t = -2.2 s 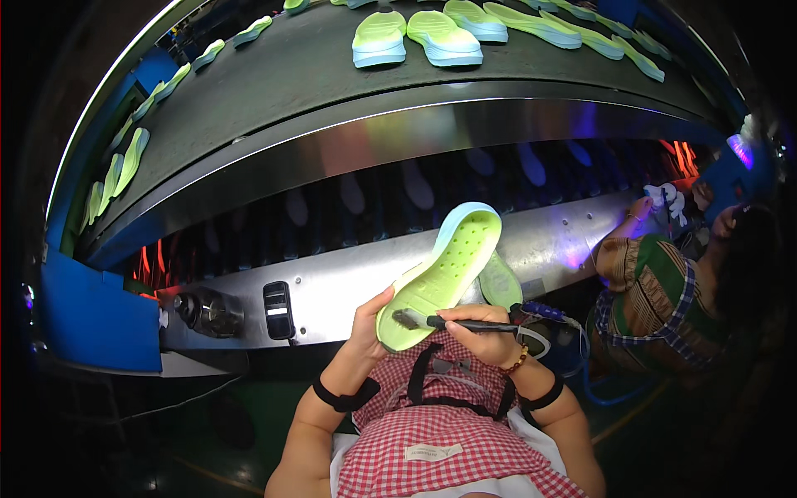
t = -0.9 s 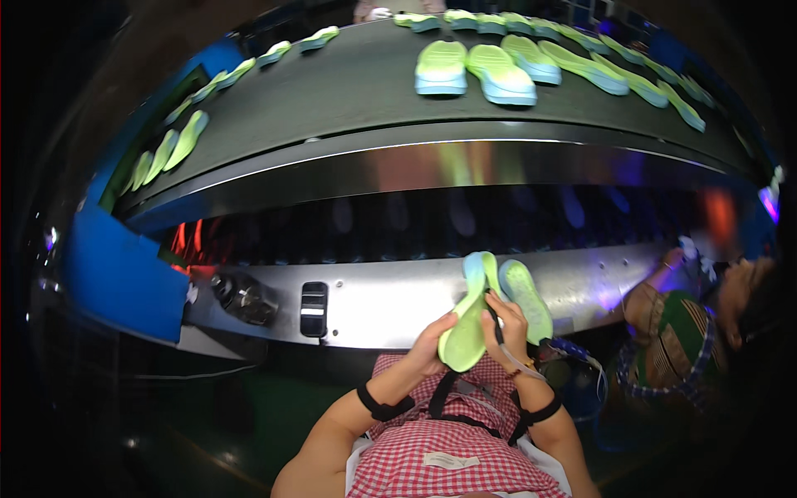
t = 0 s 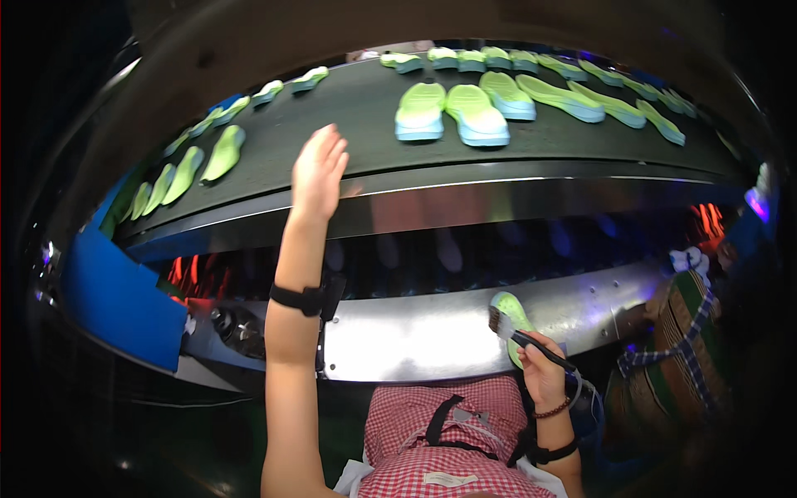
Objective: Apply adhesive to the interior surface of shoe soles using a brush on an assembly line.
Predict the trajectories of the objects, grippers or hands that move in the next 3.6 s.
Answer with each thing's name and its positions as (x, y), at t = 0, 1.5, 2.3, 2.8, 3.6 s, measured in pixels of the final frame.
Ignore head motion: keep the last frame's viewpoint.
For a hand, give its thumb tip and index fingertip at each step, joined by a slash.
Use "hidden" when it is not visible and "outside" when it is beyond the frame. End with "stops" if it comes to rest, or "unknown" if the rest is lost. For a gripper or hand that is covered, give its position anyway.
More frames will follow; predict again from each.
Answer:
black-handled glue brush with feed tube: (529, 342) (500, 339) (484, 383) (476, 379) (484, 383)
green and blue shoe sole: (421, 112) (465, 360) (431, 350) (431, 349) (386, 325)
left hand: (315, 137)/(321, 129) (428, 331)/(479, 334) (392, 329)/(440, 323) (385, 329)/(445, 322) (323, 328)/(391, 295)
right hand: (535, 345)/(530, 332) (495, 342)/(493, 331) (475, 391)/(469, 378) (469, 390)/(462, 375) (477, 392)/(470, 378)

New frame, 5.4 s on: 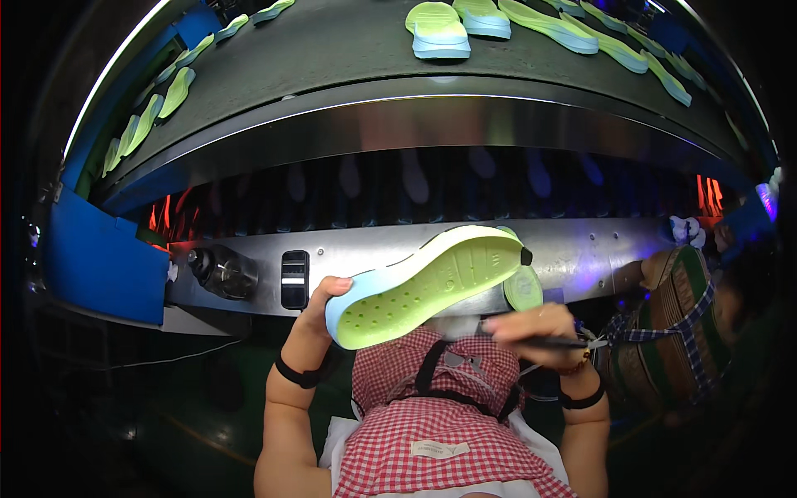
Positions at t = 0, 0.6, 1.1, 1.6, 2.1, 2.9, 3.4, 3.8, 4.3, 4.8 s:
black-handled glue brush with feed tube: (529, 339) (478, 313) (483, 330) (483, 360) (484, 315) (482, 317) (504, 337) (516, 338) (493, 300) (516, 292)
green and blue shoe sole: (426, 286) (417, 290) (401, 283) (392, 265) (393, 242) (436, 215) (473, 296) (454, 296) (470, 273) (397, 195)
left hand: (338, 281)/(379, 281) (370, 260)/(437, 255) (348, 261)/(411, 244) (333, 253)/(401, 224) (342, 250)/(408, 218) (379, 250)/(426, 232) (441, 281)/(459, 293) (429, 287)/(443, 297) (426, 270)/(454, 274) (334, 217)/(375, 201)
right hand: (500, 347)/(495, 338) (467, 320)/(467, 305) (464, 342)/(460, 330) (470, 363)/(461, 350) (484, 326)/(477, 311) (471, 342)/(461, 326) (499, 352)/(480, 346) (522, 345)/(503, 340) (494, 308)/(486, 295) (522, 301)/(518, 288)

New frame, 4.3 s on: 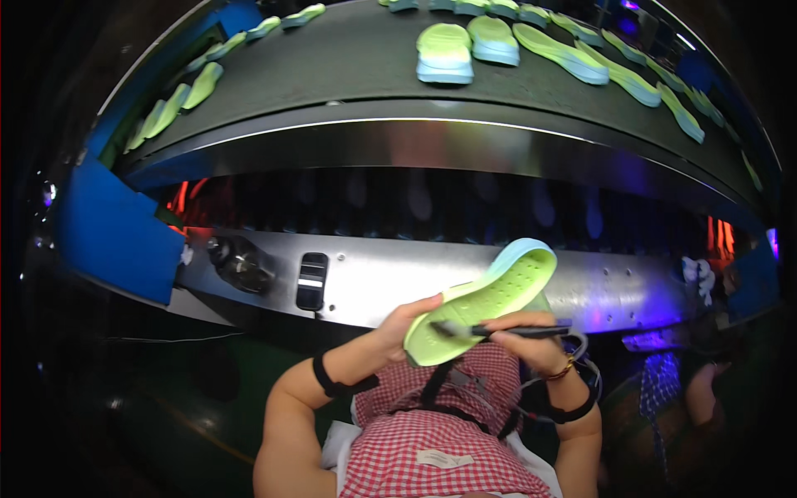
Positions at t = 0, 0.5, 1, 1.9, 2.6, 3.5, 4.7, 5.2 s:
black-handled glue brush with feed tube: (501, 331) (524, 326) (533, 316) (506, 301) (504, 351) (511, 366) (514, 375) (542, 368)
green and blue shoe sole: (482, 303) (418, 220) (263, 60) stops
green and blue shoe sole: (445, 54) (445, 54) (445, 55) (462, 315) (447, 304) (416, 281) (516, 297) (505, 335)
left hand: (439, 295)/(466, 299) (355, 237)/(397, 223) (438, 78)/(421, 58) (419, 283)/(482, 289) (409, 277)/(462, 277) (357, 274)/(432, 246) (461, 302)/(488, 300) (473, 327)/(487, 332)
right hand: (501, 339)/(495, 325) (529, 336)/(527, 323) (528, 322)/(531, 307) (503, 306)/(499, 294) (492, 356)/(489, 345) (499, 368)/(498, 354) (508, 381)/(504, 371) (539, 384)/(529, 380)

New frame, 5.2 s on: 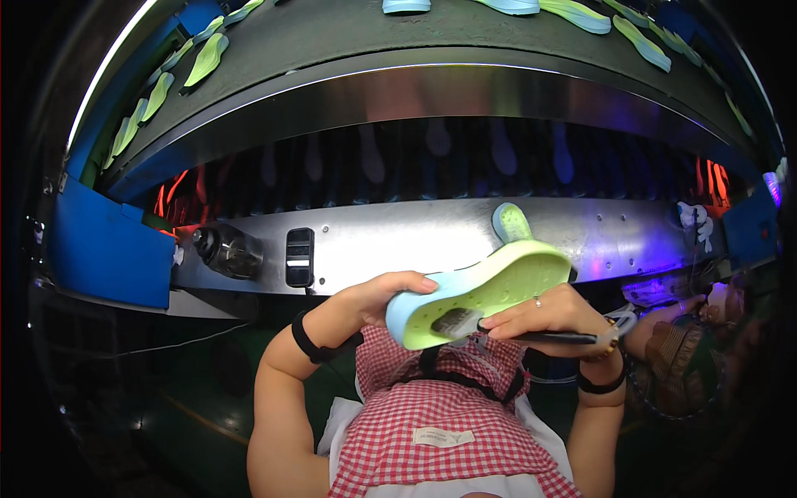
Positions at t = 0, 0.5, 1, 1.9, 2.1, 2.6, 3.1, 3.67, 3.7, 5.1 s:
black-handled glue brush with feed tube: (513, 331) (527, 328) (497, 293) (496, 297) (501, 337) (499, 291) (488, 318) (508, 313) (506, 319) (555, 232)
green and blue shoe sole: (478, 294) (445, 281) (439, 259) (413, 244) (403, 233) (429, 197) (429, 186) (498, 238) (503, 248) (484, 246)
left hand: (436, 288)/(459, 292) (373, 266)/(400, 269) (382, 222)/(453, 227) (350, 228)/(419, 205) (340, 221)/(411, 191) (366, 227)/(427, 202) (374, 224)/(433, 197) (439, 225)/(483, 232) (447, 231)/(485, 238) (451, 242)/(476, 243)
right hand: (512, 349)/(498, 345) (521, 333)/(515, 319) (490, 305)/(489, 287) (482, 319)/(481, 305) (493, 338)/(488, 324) (500, 303)/(496, 286) (479, 324)/(474, 307) (503, 327)/(492, 315) (505, 332)/(492, 322) (534, 230)/(533, 221)

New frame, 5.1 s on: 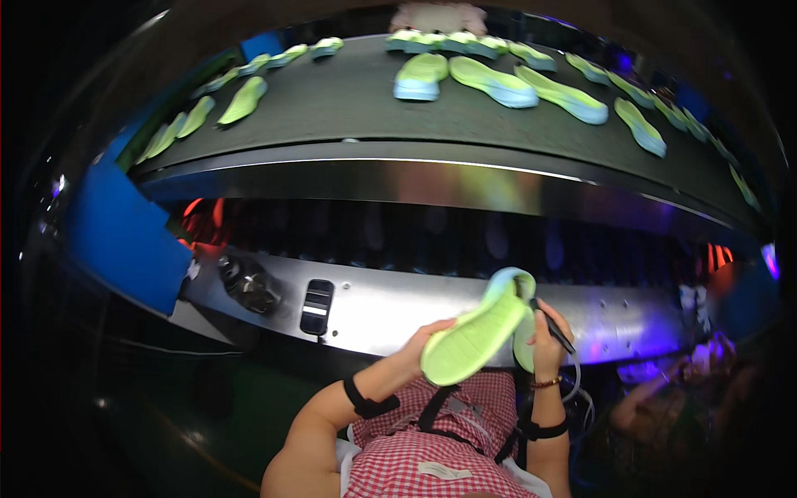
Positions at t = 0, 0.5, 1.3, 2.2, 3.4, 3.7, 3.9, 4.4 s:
black-handled glue brush with feed tube: (548, 321) (544, 332) (543, 348) (503, 326) (502, 381) (506, 383) (507, 376) (514, 359)
green and blue shoe sole: (481, 329) (328, 107) (301, 97) stops
green and blue shoe sole: (421, 77) (421, 77) (403, 123) (469, 348) (464, 324) (441, 304) (439, 298) (443, 289)
left hand: (451, 321)/(474, 324) (286, 144)/(321, 119) (400, 132)/(390, 125) (423, 315)/(483, 328) (410, 293)/(478, 297) (366, 299)/(448, 276) (361, 295)/(444, 268) (357, 284)/(437, 255)
right hand: (529, 318)/(530, 309) (542, 330)/(542, 321) (535, 346)/(538, 336) (499, 326)/(497, 319) (490, 383)/(486, 365) (496, 384)/(493, 372) (497, 387)/(494, 371) (504, 373)/(502, 357)

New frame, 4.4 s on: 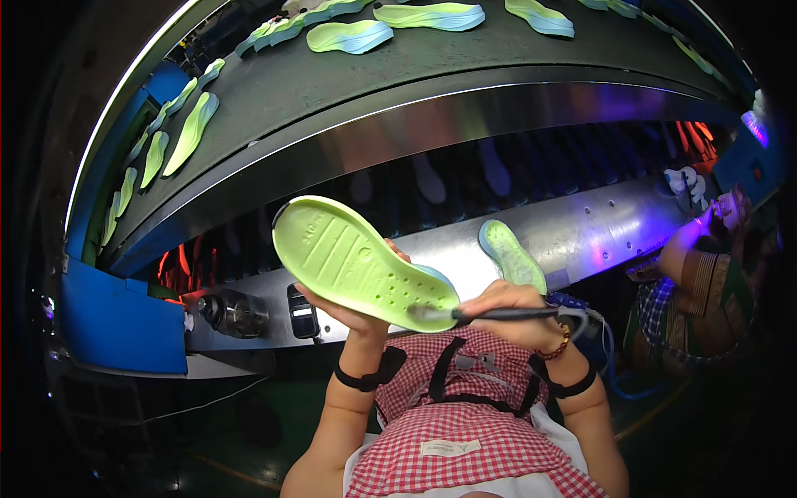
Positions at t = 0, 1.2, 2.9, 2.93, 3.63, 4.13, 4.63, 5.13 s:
black-handled glue brush with feed tube: (483, 314) (508, 341) (496, 336) (495, 322) (503, 332) (494, 336) (505, 328) (517, 348)
green and blue shoe sole: (362, 268) (458, 289) (419, 289) (422, 292) (399, 266) (424, 238) (442, 220) (504, 275)
left hand: (292, 288)/(358, 231) (416, 291)/(446, 291) (361, 275)/(419, 253) (365, 275)/(424, 251) (330, 271)/(395, 231) (374, 279)/(425, 242) (387, 267)/(431, 238) (446, 275)/(475, 272)
right hand: (477, 332)/(468, 315) (500, 352)/(484, 345) (482, 347)/(476, 337) (481, 332)/(477, 321) (494, 348)/(484, 336) (487, 340)/(480, 326) (499, 336)/(491, 322) (520, 357)/(500, 352)

